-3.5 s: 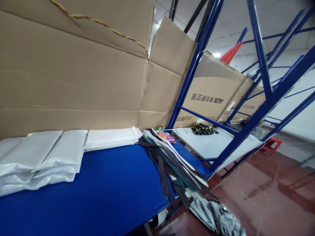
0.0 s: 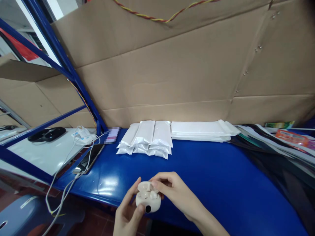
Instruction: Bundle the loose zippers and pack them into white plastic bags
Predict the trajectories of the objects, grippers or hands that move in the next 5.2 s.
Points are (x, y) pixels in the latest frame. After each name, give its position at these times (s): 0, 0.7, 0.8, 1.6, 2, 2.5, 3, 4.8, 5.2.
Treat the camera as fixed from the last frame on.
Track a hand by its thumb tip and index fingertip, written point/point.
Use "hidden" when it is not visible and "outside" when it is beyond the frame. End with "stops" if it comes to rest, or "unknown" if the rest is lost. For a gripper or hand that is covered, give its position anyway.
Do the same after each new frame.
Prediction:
white earbud charging case: (148, 200) (143, 204) (144, 204) (141, 202) (140, 202) (141, 201) (142, 196) (108, 126) hidden
white earbud: (154, 194) (147, 197) (148, 197) (144, 197) (144, 196) (145, 198) hidden hidden hidden
left hand: (145, 201)/(140, 180) (139, 197)/(138, 183) (139, 198)/(138, 184) (136, 195)/(135, 184) (136, 195)/(136, 184) (135, 196)/(135, 184) (140, 195)/(136, 182) (103, 122)/(103, 120) (148, 123)/(147, 118)
right hand: (151, 181)/(147, 187) (148, 198)/(145, 197) (149, 196)/(146, 196) (145, 199)/(141, 195) (145, 196)/(143, 195) (150, 184)/(145, 182) (147, 191)/(142, 187) unknown

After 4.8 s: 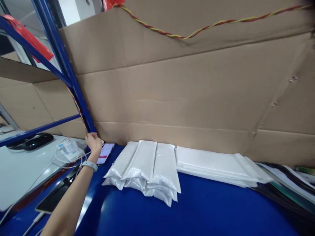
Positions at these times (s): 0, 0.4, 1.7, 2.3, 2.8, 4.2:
left hand: (96, 136)/(97, 134) (152, 157)/(152, 151) (233, 229)/(241, 233) (231, 221)/(236, 224) (225, 185)/(228, 182) (224, 200)/(221, 198)

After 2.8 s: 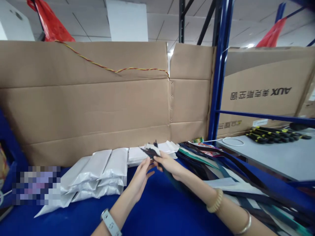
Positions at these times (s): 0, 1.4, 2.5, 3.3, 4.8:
bunch of mixed-color zippers: (202, 187) (187, 203) (184, 205) (185, 203) (187, 200)
left hand: (150, 159)/(155, 159) (151, 169)/(153, 171) (150, 169)/(149, 165) (150, 169)/(150, 168) (147, 168)/(147, 167)
right hand: (154, 157)/(154, 158) (152, 163)/(152, 171) (150, 172)/(152, 175) (160, 153)/(163, 166) (160, 154)/(166, 157)

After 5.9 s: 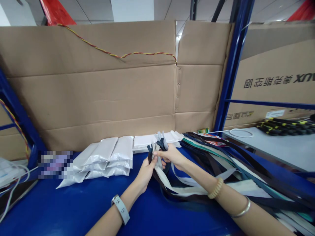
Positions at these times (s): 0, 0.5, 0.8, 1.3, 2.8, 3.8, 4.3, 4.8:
bunch of mixed-color zippers: (187, 191) (187, 191) (187, 191) (187, 191) (186, 187) (184, 191) (191, 179) (197, 170)
left hand: (159, 155)/(163, 157) (158, 154)/(162, 156) (157, 154)/(161, 156) (156, 153)/(161, 156) (150, 150)/(150, 146) (147, 149)/(150, 150) (143, 150)/(150, 155) (148, 153)/(153, 159)
right hand: (154, 153)/(159, 155) (155, 150)/(160, 154) (156, 146)/(161, 152) (155, 147)/(162, 155) (154, 151)/(151, 151) (147, 152)/(154, 157) unknown

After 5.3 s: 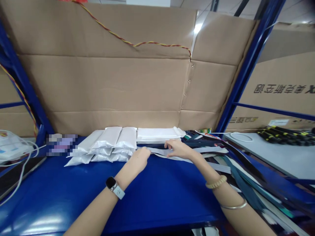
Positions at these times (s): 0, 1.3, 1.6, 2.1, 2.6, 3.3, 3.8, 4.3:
light gray zipper: (197, 159) (209, 172) (209, 176) (208, 179) (204, 180) (144, 182) (125, 185) (126, 183)
left hand: (147, 155)/(151, 159) (153, 168)/(150, 167) (154, 169)/(153, 171) (151, 171)/(153, 176) (139, 165)/(141, 167) (85, 161)/(83, 157) (165, 179)/(161, 182) (163, 182)/(164, 183)
right hand: (168, 156)/(165, 149) (157, 171)/(155, 173) (153, 174)/(152, 177) (153, 174)/(154, 180) (166, 173)/(166, 177) (193, 173)/(200, 179) (168, 166)/(175, 179) (163, 179)/(173, 185)

